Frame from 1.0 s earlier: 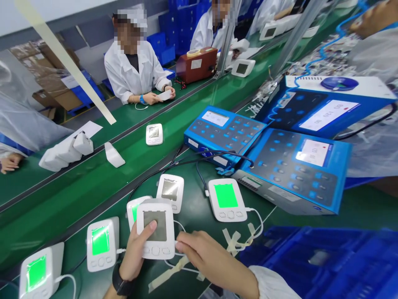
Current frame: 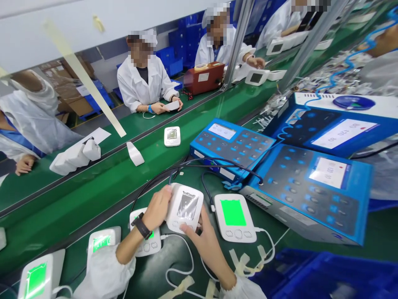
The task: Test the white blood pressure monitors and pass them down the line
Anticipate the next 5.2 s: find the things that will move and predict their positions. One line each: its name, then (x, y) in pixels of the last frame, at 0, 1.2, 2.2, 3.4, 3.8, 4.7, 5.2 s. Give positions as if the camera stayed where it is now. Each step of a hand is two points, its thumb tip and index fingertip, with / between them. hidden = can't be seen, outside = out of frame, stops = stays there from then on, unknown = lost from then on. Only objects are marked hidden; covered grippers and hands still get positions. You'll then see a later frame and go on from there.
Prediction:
white blood pressure monitor: (185, 209) (199, 202) (183, 204) stops
white blood pressure monitor: hidden (141, 190) (162, 117) stops
white blood pressure monitor: (135, 153) (135, 153) (130, 226) hidden (133, 295) (145, 263) (155, 233)
left hand: (169, 185)/(169, 199) (142, 196)/(144, 171) (122, 217)/(130, 211) unknown
right hand: (183, 222)/(195, 198) (194, 210)/(210, 196) (185, 214)/(196, 194) (153, 238)/(161, 249) (152, 242)/(158, 255) (149, 286)/(149, 262) (152, 248)/(155, 229)

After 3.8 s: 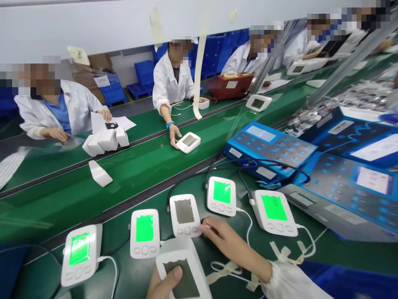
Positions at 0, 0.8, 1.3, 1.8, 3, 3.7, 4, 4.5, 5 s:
white blood pressure monitor: (182, 271) (196, 240) (197, 216) (191, 224) (183, 216) (184, 214) (185, 215) (185, 213) (189, 216)
white blood pressure monitor: (99, 173) (99, 173) (99, 173) (99, 173) (99, 173) outside (111, 292) (111, 271) (126, 278)
left hand: (176, 261)/(171, 247) (191, 231)/(185, 220) (183, 198)/(178, 208) unknown
right hand: (200, 223)/(204, 236) (206, 261)/(199, 241) (201, 228)/(198, 212) (196, 238)/(192, 218) (191, 223)/(191, 203) (189, 225)/(192, 204) (189, 225)/(191, 205) (188, 224)/(191, 206) (155, 237)/(157, 249)

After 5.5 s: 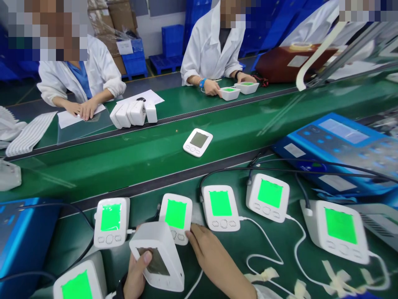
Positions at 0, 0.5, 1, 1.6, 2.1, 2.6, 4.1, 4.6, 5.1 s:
white blood pressure monitor: (157, 256) (157, 256) (158, 249) (184, 235) (173, 223) (182, 237) (173, 219) (170, 217) (170, 214)
white blood pressure monitor: (9, 174) (9, 174) (9, 174) (9, 174) (9, 174) (9, 174) (9, 174) (86, 166) (73, 178)
left hand: (146, 249)/(144, 228) (147, 249)/(146, 229) (150, 237)/(148, 221) (155, 215)/(166, 210) (141, 218)/(150, 229) (158, 225)/(161, 239) (121, 146)/(121, 139) (101, 154)/(100, 149) (102, 156)/(97, 150)
right hand: (188, 229)/(185, 238) (186, 229)/(184, 241) (189, 255)/(186, 261) (183, 254)/(183, 228) (172, 236)/(177, 212) (185, 251)/(184, 227) (177, 228)/(184, 205) (173, 228)/(181, 205) (173, 226)/(181, 203)

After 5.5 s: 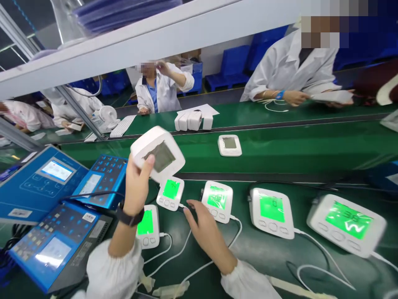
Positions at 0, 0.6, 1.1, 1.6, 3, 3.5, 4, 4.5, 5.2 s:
white blood pressure monitor: (158, 154) (129, 188) (132, 194) (130, 201) (139, 187) (154, 182) (167, 179) (172, 187) (176, 190)
left hand: (151, 156)/(149, 147) (121, 188)/(121, 185) (124, 194)/(126, 189) (122, 199)/(124, 194) (166, 199)/(162, 200) (169, 186)/(169, 189) (166, 177)/(161, 189) (160, 185)/(159, 195) (156, 184)/(156, 188)
right hand: (187, 210)/(186, 204) (178, 201)/(179, 214) (179, 203)/(177, 212) (177, 204)/(186, 219) unknown

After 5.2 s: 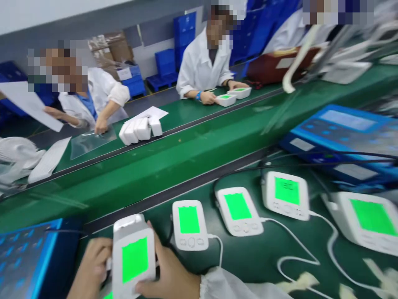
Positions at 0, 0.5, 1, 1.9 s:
white blood pressure monitor: (134, 259) (132, 251) (130, 244) (136, 241)
white blood pressure monitor: (129, 223) (143, 216) (139, 166) (150, 169)
left hand: (106, 254)/(113, 251) (139, 204)/(139, 200) (131, 160)/(129, 157) (105, 260)/(111, 252)

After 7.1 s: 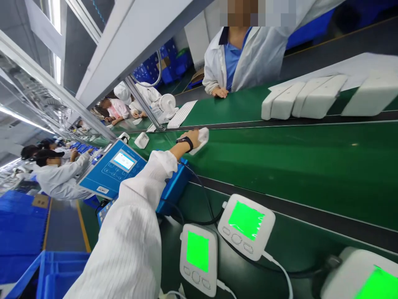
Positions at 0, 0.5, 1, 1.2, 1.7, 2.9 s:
white blood pressure monitor: (199, 140) (194, 261) outside outside (161, 257) (170, 251)
left hand: (203, 142)/(200, 135) (169, 264)/(181, 250) outside outside (150, 239)/(156, 230) (161, 233)/(165, 223)

